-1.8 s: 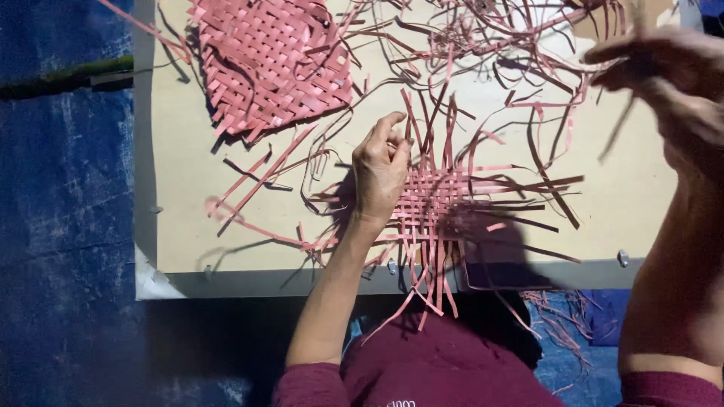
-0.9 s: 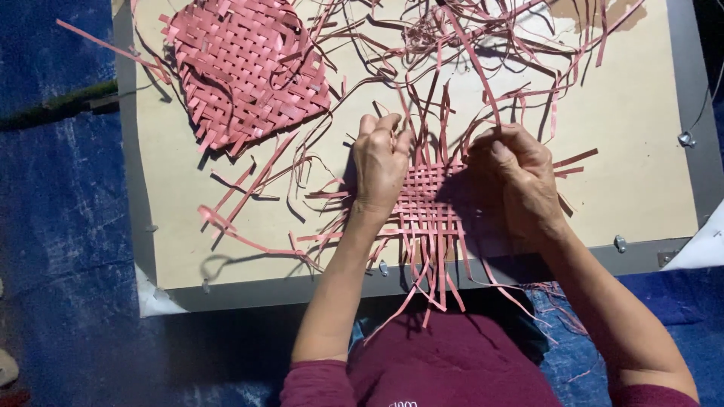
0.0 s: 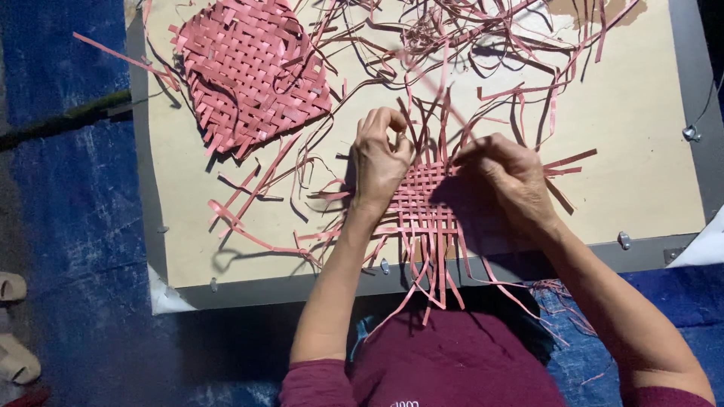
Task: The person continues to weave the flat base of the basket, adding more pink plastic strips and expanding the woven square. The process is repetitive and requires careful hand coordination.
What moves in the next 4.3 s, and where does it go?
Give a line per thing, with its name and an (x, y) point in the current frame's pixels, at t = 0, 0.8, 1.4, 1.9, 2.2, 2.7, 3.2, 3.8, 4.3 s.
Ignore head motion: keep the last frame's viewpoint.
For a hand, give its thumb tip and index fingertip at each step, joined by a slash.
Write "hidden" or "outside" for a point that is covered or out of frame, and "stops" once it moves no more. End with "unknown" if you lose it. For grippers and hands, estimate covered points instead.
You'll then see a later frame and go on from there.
long pink plastic strip: (465, 131) (435, 153) (444, 151) (441, 153) (438, 155) (437, 158) (439, 165) (441, 164) (455, 151)
left hand: (398, 140)/(403, 130) (390, 107)/(404, 125) (396, 146)/(395, 124) (398, 153)/(396, 124) (402, 157)/(398, 140) (421, 192)/(408, 164) (420, 192)/(409, 170) (426, 173)/(422, 158) (432, 160)/(418, 165)
right hand: (473, 155)/(462, 150) (451, 163)/(440, 165) (462, 148)/(464, 164) (453, 154)/(468, 166) (458, 158)/(473, 168) (452, 161)/(469, 168) (453, 166)/(470, 172) (460, 180)/(468, 175) (424, 217)/(418, 216)

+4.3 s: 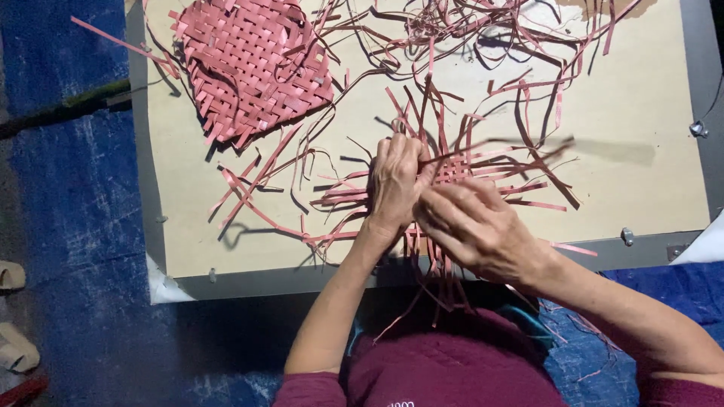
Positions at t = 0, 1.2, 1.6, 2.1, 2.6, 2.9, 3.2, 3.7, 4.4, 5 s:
long pink plastic strip: (462, 150) (404, 130) (474, 130) (479, 120) (442, 170) (434, 169) (480, 151) (467, 150) (468, 157) (478, 159)
left hand: (438, 159)/(423, 164) (414, 152)/(412, 145) (417, 161)/(409, 143) (414, 163)/(416, 147) (413, 154)/(417, 146) (417, 158)/(418, 141) (422, 163)/(419, 149) (421, 161)/(416, 161) (424, 159)/(414, 165) (395, 181)/(394, 172)
right hand: (430, 217)/(424, 216) (429, 150)/(421, 137) (427, 152)/(420, 143) (424, 151)/(427, 145) (439, 177)/(445, 174) (449, 187)/(447, 174) (436, 169)/(429, 167) (435, 180)/(434, 158) (433, 188)/(432, 168) (439, 185)/(436, 166)

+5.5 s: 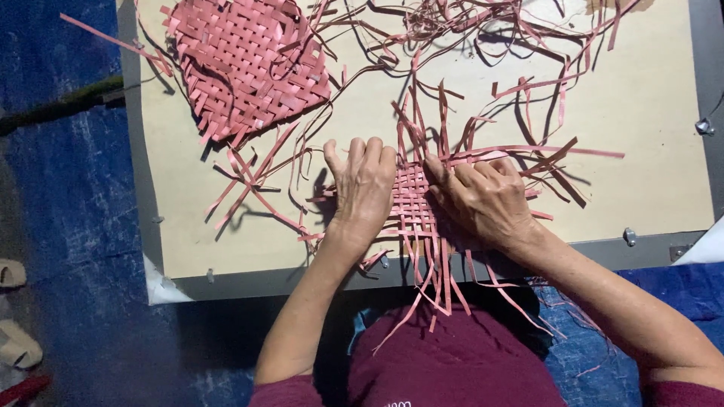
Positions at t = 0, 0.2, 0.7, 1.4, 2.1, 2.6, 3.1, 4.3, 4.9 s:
small pink woven base with long loose ends: (417, 198) (415, 198) (422, 197) (429, 196) (435, 195) (433, 195) (434, 197) (428, 197) (428, 197)
long pink plastic strip: (471, 156) (470, 155) (465, 154) (473, 152) (468, 152) (458, 146) (462, 128) (464, 156) (471, 155)
left hand: (382, 171)/(387, 167) (379, 172)/(384, 166) (417, 176)/(422, 161) (418, 172)/(427, 163) (425, 153)/(435, 145) (423, 145)/(431, 144) (435, 155)/(436, 147) stops
right hand: (432, 184)/(425, 159) (432, 184)/(426, 160) (432, 185)/(432, 169) (445, 180)/(444, 159) (476, 160)/(470, 152) (464, 160)/(466, 130) (458, 155)/(450, 129) (459, 174)/(454, 147) (450, 163)/(448, 145)

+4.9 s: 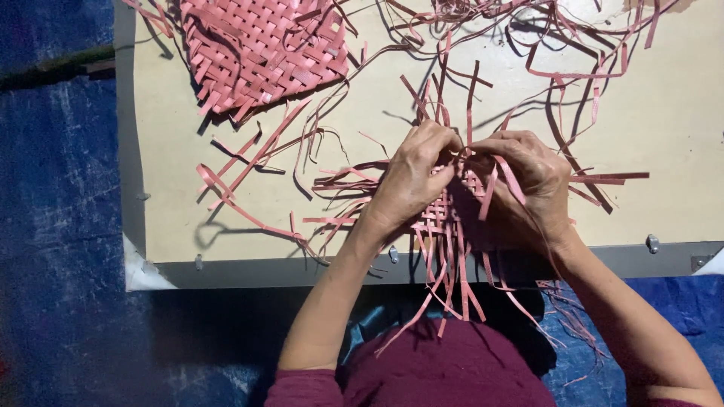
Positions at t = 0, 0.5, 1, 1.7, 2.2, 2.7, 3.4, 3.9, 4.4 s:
small pink woven base with long loose ends: (445, 197) (440, 197) (449, 194) (455, 194) (457, 198) (457, 197) (457, 198) (461, 195) (466, 195)
long pink plastic strip: (492, 157) (493, 131) (496, 139) (500, 149) (500, 147) (502, 141) (498, 146) (511, 151) (516, 151)
left hand: (452, 160)/(457, 151) (453, 154)/(453, 147) (453, 156)/(450, 155) (460, 172)/(460, 159) (462, 174)/(457, 164) (460, 170)/(471, 142) (453, 166)/(464, 149) (453, 169)/(466, 155) (443, 163)/(486, 144)
right hand: (471, 163)/(471, 145) (464, 177)/(466, 160) (482, 165)/(484, 144) (481, 165)/(485, 157) (486, 173)/(486, 162) (481, 172)/(479, 152) (475, 164)/(499, 142) (566, 181)/(567, 160) (543, 246)/(522, 233)

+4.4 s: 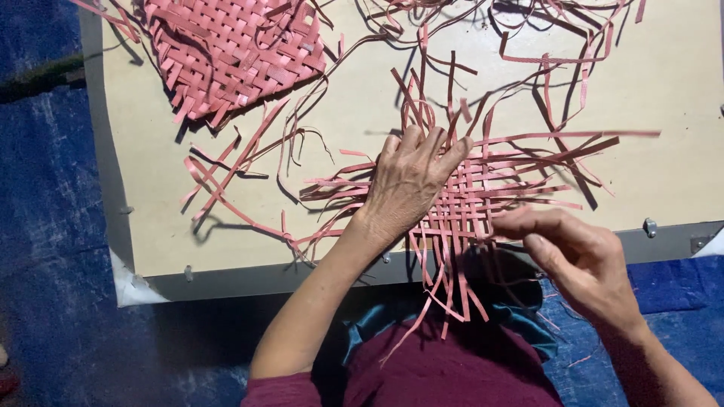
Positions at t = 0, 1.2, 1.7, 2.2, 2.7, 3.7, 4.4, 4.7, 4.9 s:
long pink plastic strip: (498, 140) (512, 132) (506, 137) (504, 139) (502, 140) (504, 134) (496, 138) stops
left hand: (424, 156)/(466, 135) (450, 143)/(506, 122) (445, 143)/(493, 123) (452, 151)/(493, 117) (448, 156)/(490, 117) (425, 210)/(445, 191) (415, 221)/(424, 216) (433, 241)/(429, 207) (431, 233)/(428, 217)
right hand: (526, 239)/(505, 227) (527, 220)/(509, 199) (511, 223)/(497, 200) (499, 213)/(490, 176) (497, 201)/(486, 170) (513, 222)/(506, 206) (479, 217)/(466, 204) (470, 232)/(465, 206) (468, 223)/(465, 205)

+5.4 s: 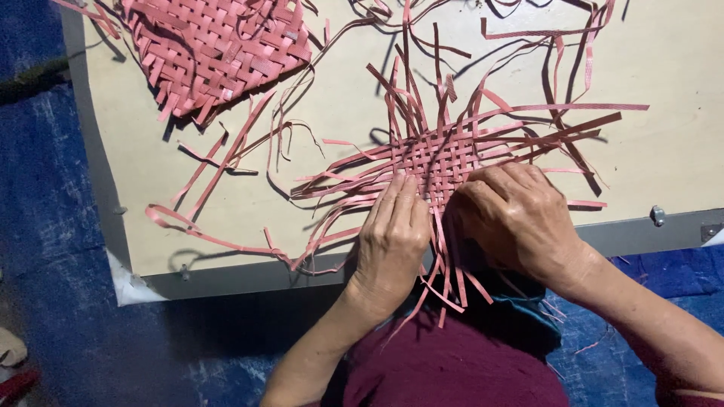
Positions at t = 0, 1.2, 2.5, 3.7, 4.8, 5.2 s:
long pink plastic strip: (489, 114) (501, 113) (503, 118) (504, 114) (497, 116) (497, 116)
left hand: (416, 204)/(421, 205) (428, 209)/(427, 130) (455, 232)/(470, 155) (453, 108)/(491, 94) (475, 108)/(472, 98) (471, 130)/(475, 104)
right hand: (469, 205)/(465, 187) (452, 206)/(447, 123) (518, 256)/(497, 230) (473, 205)/(474, 172) (466, 200)/(477, 161) (467, 205)/(475, 163)

